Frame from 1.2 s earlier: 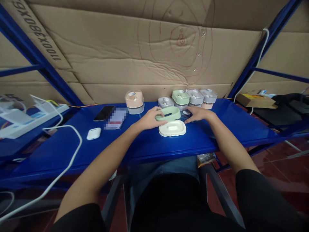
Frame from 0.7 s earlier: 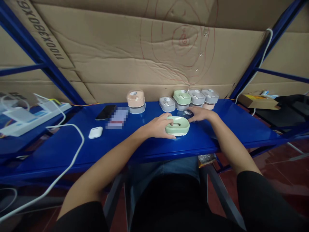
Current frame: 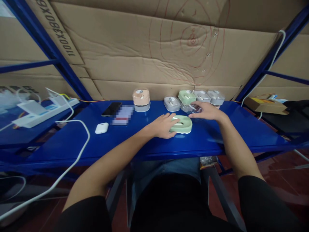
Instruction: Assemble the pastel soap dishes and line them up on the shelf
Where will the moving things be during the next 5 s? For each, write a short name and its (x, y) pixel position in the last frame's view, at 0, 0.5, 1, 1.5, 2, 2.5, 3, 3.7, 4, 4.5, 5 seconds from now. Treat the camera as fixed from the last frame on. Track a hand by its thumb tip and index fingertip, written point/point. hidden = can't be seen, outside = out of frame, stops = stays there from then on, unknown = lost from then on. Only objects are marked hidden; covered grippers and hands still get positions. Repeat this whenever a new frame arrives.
green soap dish tray: (181, 124) (179, 121) (178, 122) (177, 122) (176, 122) (176, 122) (173, 117) (169, 95) (169, 96) (173, 99) (173, 99)
clear soap dish lid: (192, 108) (179, 117) (178, 118) (177, 118) (176, 119) (176, 119) (172, 113) (169, 93) (169, 94) (173, 95) (173, 95)
peach soap dish tray: (141, 99) (141, 99) (141, 99) (141, 99) (141, 99) (141, 99) (141, 99) (143, 97) (143, 97) (157, 97) (177, 122)
clear soap dish lid: (141, 94) (141, 94) (141, 94) (141, 94) (141, 94) (141, 94) (141, 94) (142, 93) (142, 94) (157, 93) (177, 118)
left hand: (176, 135)/(180, 123) (178, 132)/(174, 111) (177, 132)/(175, 114) (175, 133)/(174, 114) (173, 133)/(174, 115) (173, 132)/(174, 114) (166, 117)/(166, 107) (148, 103)/(146, 94) (149, 103)/(146, 95) (155, 104)/(155, 91) (173, 132)/(179, 113)
right hand: (187, 117)/(188, 106) (179, 130)/(173, 113) (179, 130)/(171, 113) (177, 131)/(170, 113) (177, 131)/(170, 114) (178, 131)/(170, 112) (175, 125)/(172, 107) (165, 99)/(173, 92) (164, 99)/(172, 91) (181, 100)/(180, 96) (175, 133)/(168, 112)

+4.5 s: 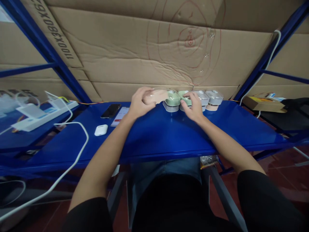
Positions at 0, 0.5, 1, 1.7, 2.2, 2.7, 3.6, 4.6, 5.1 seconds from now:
peach soap dish tray: (155, 98) (176, 123) (177, 124) (172, 115) (169, 113) (178, 124) (174, 122) (161, 118) (157, 107)
clear soap dish lid: (155, 94) (176, 119) (188, 110) (190, 115) (190, 116) (190, 115) (174, 118) (161, 113) (157, 103)
left hand: (154, 105)/(154, 92) (172, 132)/(178, 114) (171, 134)/(178, 117) (169, 119)/(167, 120) (167, 116)/(164, 118) (173, 133)/(175, 122) (172, 131)/(170, 109) (159, 114)/(154, 112) (154, 113)/(153, 110)
right hand: (180, 101)/(179, 96) (175, 133)/(167, 113) (182, 114)/(185, 113) (188, 124)/(188, 113) (189, 125)/(188, 114) (188, 125)/(188, 114) (170, 126)/(170, 113) (169, 123)/(169, 121) (169, 123)/(166, 117)

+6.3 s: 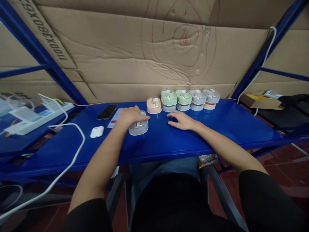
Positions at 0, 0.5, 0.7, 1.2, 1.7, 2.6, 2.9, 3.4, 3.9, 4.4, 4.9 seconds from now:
gray soap dish tray: (139, 126) (168, 123) (171, 122) (174, 123) (170, 116) (175, 125) (174, 126) (175, 124) stops
clear soap dish lid: (139, 122) (168, 119) (171, 118) (187, 110) (190, 114) (189, 114) (188, 114) (189, 110) (186, 106) (183, 110) (175, 118)
right hand: (167, 123)/(165, 118) (169, 133)/(162, 111) (173, 131)/(164, 111) (186, 118)/(181, 111) (191, 124)/(184, 111) unknown

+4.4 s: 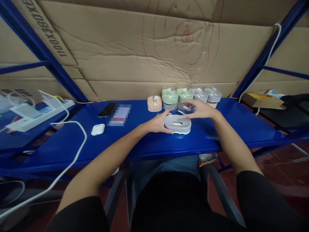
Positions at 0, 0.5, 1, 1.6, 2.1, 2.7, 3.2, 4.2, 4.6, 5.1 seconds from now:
green soap dish tray: (170, 97) (170, 97) (170, 97) (170, 97) (170, 97) (170, 97) (170, 97) (170, 97) (163, 97) (155, 97)
clear soap dish lid: (170, 93) (170, 93) (170, 93) (170, 93) (170, 93) (170, 93) (170, 93) (170, 93) (164, 93) (155, 93)
gray soap dish tray: (178, 123) (177, 122) (175, 120) (162, 101) (149, 94) (155, 97) (154, 97) (154, 97) (148, 97) (145, 97)
clear soap dish lid: (184, 109) (176, 117) (174, 116) (162, 97) (148, 91) (154, 93) (154, 93) (154, 93) (147, 94) (144, 93)
gray soap dish: (169, 106) (169, 106) (169, 106) (169, 106) (169, 106) (169, 106) (169, 106) (169, 106) (164, 107) (156, 107)
green soap dish: (185, 95) (185, 95) (185, 95) (185, 95) (185, 95) (185, 95) (185, 95) (185, 95) (179, 96) (171, 96)
gray soap dish: (184, 105) (184, 105) (184, 105) (184, 105) (184, 105) (184, 105) (184, 105) (184, 105) (179, 106) (171, 106)
gray soap dish: (200, 94) (200, 94) (200, 94) (200, 94) (200, 94) (200, 94) (200, 94) (200, 94) (194, 96) (186, 96)
gray soap dish: (198, 105) (198, 105) (198, 105) (198, 105) (198, 105) (198, 105) (198, 105) (198, 105) (192, 107) (185, 107)
gray soap dish tray: (213, 95) (213, 95) (213, 95) (213, 95) (213, 95) (213, 95) (213, 95) (209, 96) (208, 96) (199, 96)
clear soap dish lid: (213, 92) (213, 92) (213, 92) (213, 92) (213, 92) (213, 92) (213, 92) (209, 92) (207, 92) (199, 92)
peach soap dish tray: (212, 104) (212, 104) (212, 104) (212, 104) (212, 104) (212, 104) (212, 104) (208, 105) (206, 106) (198, 105)
left hand: (174, 135)/(176, 109) (174, 133)/(171, 104) (173, 131)/(174, 110) (161, 111)/(158, 92) (155, 100)/(141, 89) (156, 105)/(149, 93) (151, 107)/(146, 100) (153, 109)/(149, 103) (150, 107)/(143, 101) unknown
right hand: (182, 119)/(178, 105) (178, 127)/(170, 111) (176, 127)/(168, 111) (183, 99)/(179, 111) (179, 104)/(180, 113) (179, 105)/(179, 113) (177, 110)/(181, 115) unknown

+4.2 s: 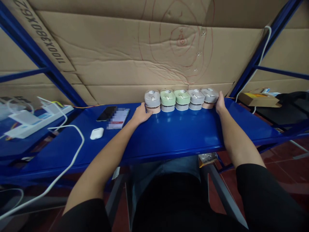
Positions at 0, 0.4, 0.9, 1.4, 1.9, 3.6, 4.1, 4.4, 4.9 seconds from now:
green soap dish tray: (168, 99) (161, 99) (153, 99) stops
clear soap dish lid: (168, 95) (161, 96) (153, 95) stops
peach soap dish tray: (154, 110) (149, 110) hidden hidden hidden (139, 110) stops
gray soap dish tray: (152, 99) (146, 100) (143, 99) (140, 99) (137, 100) stops
clear soap dish lid: (152, 95) (145, 96) (142, 96) (139, 95) (136, 96) stops
gray soap dish: (168, 108) (162, 109) (154, 109) stops
green soap dish: (182, 97) (176, 97) (168, 98) stops
gray soap dish: (182, 107) (176, 108) (169, 108) stops
gray soap dish: (196, 97) (191, 97) (183, 98) stops
gray soap dish: (195, 106) (190, 108) (183, 108) stops
gray soap dish tray: (206, 97) (205, 97) (196, 97) (195, 97) (206, 83) (173, 116) (158, 115) (164, 114) (175, 125)
cream soap dish base: hidden hidden hidden hidden (202, 86) (172, 128) stops
clear soap dish lid: (205, 93) (204, 93) (196, 93) (195, 94) (207, 79) (186, 115) stops
peach soap dish tray: (204, 106) (203, 106) (195, 106) (196, 103) stops

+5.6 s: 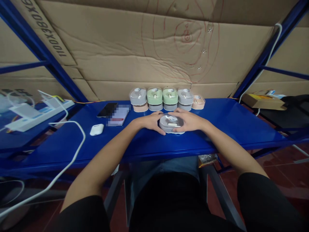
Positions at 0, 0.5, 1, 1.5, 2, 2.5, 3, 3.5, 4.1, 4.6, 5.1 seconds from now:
gray soap dish tray: (172, 124) (170, 123) (170, 123) (163, 119) (162, 119) (158, 118) stops
clear soap dish lid: (171, 121) (170, 119) (171, 120) (163, 116) (164, 115) (159, 113) stops
peach soap dish tray: (198, 103) (198, 103) (196, 103) (201, 105) (205, 124) (187, 129) (182, 129) (183, 127) (168, 108) (180, 116) (184, 128)
cream soap dish base: hidden hidden hidden hidden hidden (191, 137) (189, 137) (186, 134) stops
clear soap dish lid: (198, 99) (198, 99) (196, 99) (200, 101) (205, 120) (184, 124) (181, 125) (197, 114) stops
left hand: (164, 135)/(168, 119) (163, 135)/(167, 117) (167, 133)/(171, 114) (161, 127)/(162, 112) (174, 123)/(173, 117) (181, 133)/(174, 125) (180, 140)/(180, 109) (179, 134)/(184, 129) (168, 115)/(165, 113) (175, 125)/(176, 120) (179, 139)/(183, 127)
right hand: (172, 132)/(165, 114) (170, 131)/(165, 113) (193, 92)/(187, 97) (196, 98)/(198, 101) (186, 116)/(194, 110) (183, 134)/(178, 119) (183, 140)/(169, 120) (195, 122)/(195, 115) (195, 123)/(192, 113) stops

